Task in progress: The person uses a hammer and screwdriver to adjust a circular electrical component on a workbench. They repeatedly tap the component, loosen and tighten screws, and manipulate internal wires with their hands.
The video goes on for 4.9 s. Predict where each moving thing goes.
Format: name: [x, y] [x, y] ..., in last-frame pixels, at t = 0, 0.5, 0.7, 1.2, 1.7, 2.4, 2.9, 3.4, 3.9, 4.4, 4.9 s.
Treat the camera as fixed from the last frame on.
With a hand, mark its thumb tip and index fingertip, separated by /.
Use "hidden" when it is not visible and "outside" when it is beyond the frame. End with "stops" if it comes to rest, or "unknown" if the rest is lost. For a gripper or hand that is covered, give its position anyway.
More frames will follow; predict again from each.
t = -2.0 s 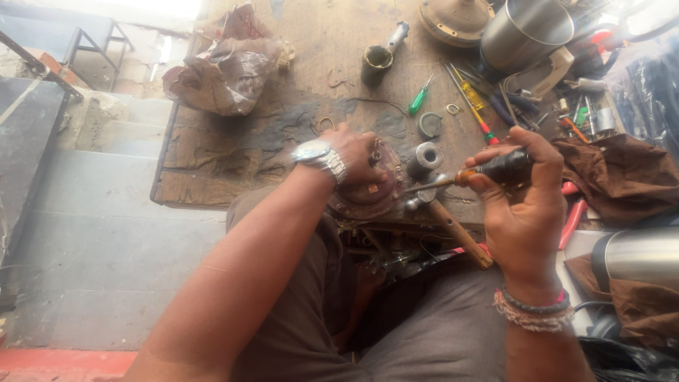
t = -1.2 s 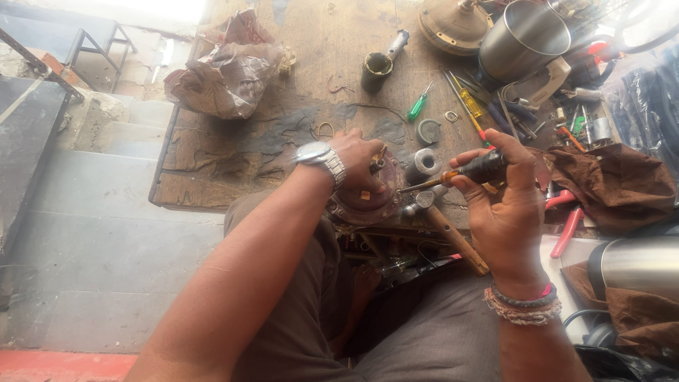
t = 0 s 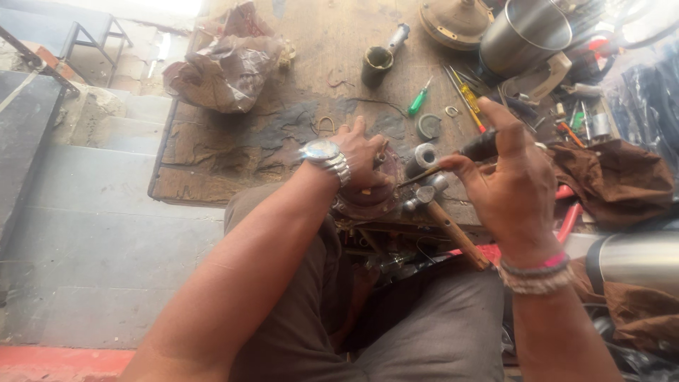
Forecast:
black-handled screwdriver: [463, 156] [459, 154] [461, 154] [458, 150] [460, 154] [452, 148] [450, 152] [451, 147] [459, 154] [459, 151] [462, 162]
left hand: [389, 184]/[383, 140] [390, 183]/[384, 142] [389, 185]/[383, 138] [389, 185]/[384, 135] [387, 185]/[378, 139] [389, 186]/[382, 141] [393, 180]/[382, 139] [390, 169]/[383, 138] stops
right hand: [449, 156]/[487, 99] [449, 156]/[469, 102] [451, 154]/[485, 102] [445, 153]/[471, 100] [448, 158]/[483, 101] [451, 159]/[475, 105] [434, 160]/[457, 115] [444, 160]/[453, 113] [456, 163]/[469, 129] [454, 161]/[466, 127] [452, 158]/[474, 122]

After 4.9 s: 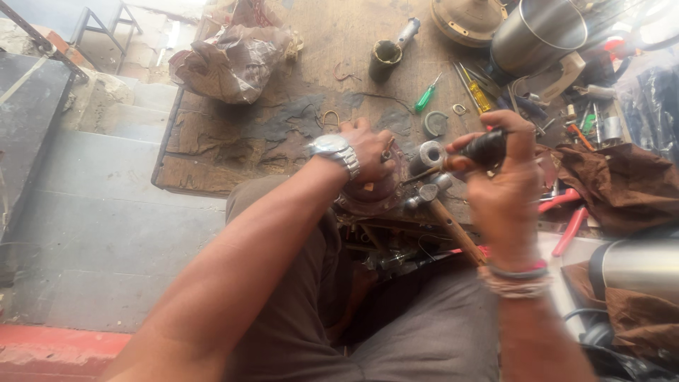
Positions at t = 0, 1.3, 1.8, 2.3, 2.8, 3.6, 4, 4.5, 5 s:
black-handled screwdriver: [465, 160] [487, 172] [477, 181] [471, 180] [463, 177] [441, 173] [453, 171] [516, 193] [468, 174]
left hand: [392, 169]/[384, 141] [395, 167]/[347, 115] [396, 170]/[383, 138] [397, 170]/[383, 139] [397, 170]/[383, 139] [395, 172]/[385, 139] [394, 166]/[375, 139] [372, 167]/[358, 108] [264, 143]/[256, 142]
right hand: [454, 156]/[477, 120] [475, 166]/[527, 139] [462, 182]/[509, 143] [454, 182]/[499, 142] [447, 179]/[493, 137] [443, 185]/[450, 146] [445, 173]/[472, 142] [507, 205]/[542, 200] [442, 241]/[456, 216]

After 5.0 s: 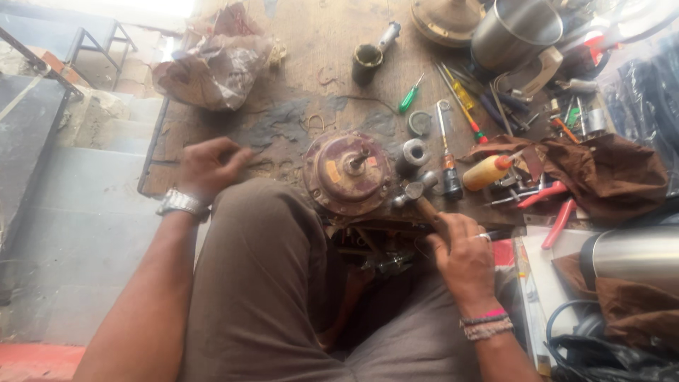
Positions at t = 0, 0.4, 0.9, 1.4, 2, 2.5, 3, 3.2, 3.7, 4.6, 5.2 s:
small green screwdriver: [410, 97] [410, 97] [410, 97] [410, 97] [412, 95] [412, 116] [412, 147] [413, 149] [413, 153] [425, 155] [416, 150]
wooden-handled ball-peen hammer: [434, 218] [454, 215] [452, 208] stops
thin motor lead wires: hidden hidden hidden hidden hidden [362, 146] [385, 149] [385, 146] [389, 149] stops
left hand: [253, 151]/[245, 150] [248, 151]/[236, 160] [249, 143]/[236, 149] [245, 142]/[232, 144] [249, 150]/[238, 153] [360, 152]/[362, 135] [380, 154]/[377, 152] [378, 150]/[376, 147] [385, 155]/[382, 148] stops
right hand: [432, 239]/[445, 214] [449, 248]/[465, 226] outside/[390, 365] [432, 145]/[428, 137] [414, 82]/[415, 77] [366, 158]/[373, 137] [401, 155]/[400, 145] [400, 135]/[397, 146] [397, 151]/[394, 165] [399, 159]/[397, 161] [398, 154]/[402, 157]

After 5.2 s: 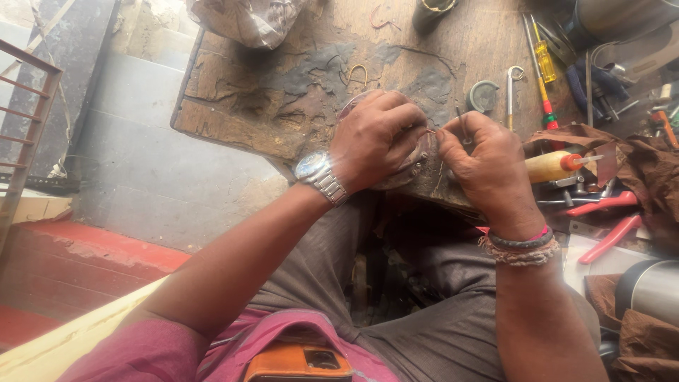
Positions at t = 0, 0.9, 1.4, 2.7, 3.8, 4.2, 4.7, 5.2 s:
small green screwdriver: [464, 132] [461, 132] [471, 130] [447, 162] [431, 162] [428, 157] [426, 153] [424, 148]
thin motor lead wires: [431, 131] [417, 130] [422, 129] [409, 107] [415, 97] [415, 97] [415, 98] [421, 98]
left hand: [424, 131]/[419, 124] [408, 109]/[406, 111] [408, 126]/[409, 124] [414, 124]/[405, 124] [412, 113]/[415, 100] [416, 112]/[408, 105] [415, 113]/[415, 105] [416, 113]/[418, 107]
right hand: [438, 133]/[444, 136] [427, 136]/[426, 135] [435, 133]/[436, 134] [441, 172]/[435, 145] [423, 157]/[425, 139] [420, 151]/[423, 135] [417, 144]/[420, 130] [418, 139]/[414, 130]

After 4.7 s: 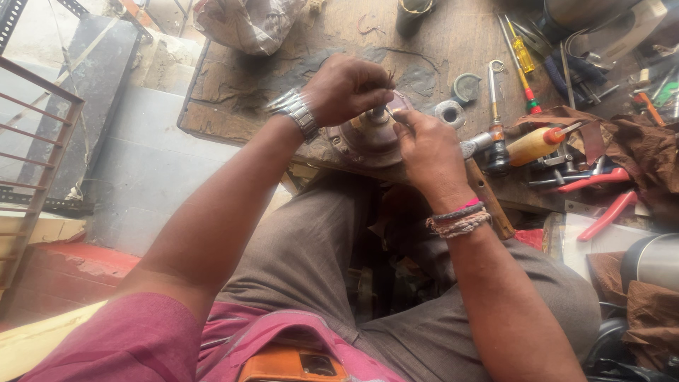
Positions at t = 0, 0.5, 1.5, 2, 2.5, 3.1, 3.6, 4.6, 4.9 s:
small green screwdriver: [402, 124] [402, 124] [403, 127] [403, 125] [404, 123] [421, 126] [436, 128] [414, 142] [412, 143]
round maroon fan motor: [371, 128] [371, 128] [371, 128] [371, 128] [371, 128] [371, 128] [382, 138] stops
thin motor lead wires: [390, 82] [395, 80] [397, 86] [396, 86] [397, 89] [396, 107] [388, 138] [398, 129] [399, 131]
left hand: [391, 95]/[391, 89] [392, 94]/[394, 90] [399, 100]/[395, 98] [398, 99]/[396, 98] [396, 101]/[397, 99] [395, 112]/[403, 104] [381, 138]/[387, 106] [395, 110]/[391, 105] [394, 109]/[388, 107]
right hand: [395, 121]/[398, 111] [397, 121]/[393, 114] [401, 128]/[403, 119] [404, 130]/[402, 117] [413, 130]/[401, 117] [400, 136]/[393, 125] [430, 144]/[424, 130] [409, 138]/[407, 135] [407, 138]/[404, 133]

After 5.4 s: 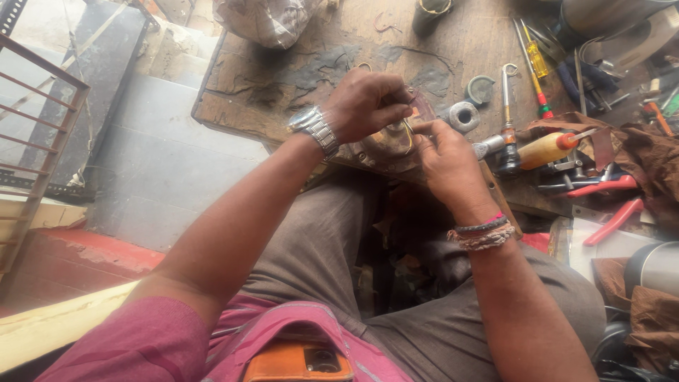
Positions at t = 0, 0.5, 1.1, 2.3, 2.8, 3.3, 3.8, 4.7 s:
small green screwdriver: [419, 141] [419, 141] [421, 126] [416, 152] [424, 137] [415, 140] [414, 141] [409, 142]
thin motor lead wires: [408, 131] [410, 130] [404, 118] [400, 123] [402, 125] [399, 123] stops
right hand: [416, 137]/[417, 131] [418, 134]/[420, 128] [430, 128]/[419, 120] [412, 137]/[400, 135] [417, 137]/[413, 121] [415, 133]/[410, 127] [411, 134]/[411, 126] [412, 132]/[402, 124]

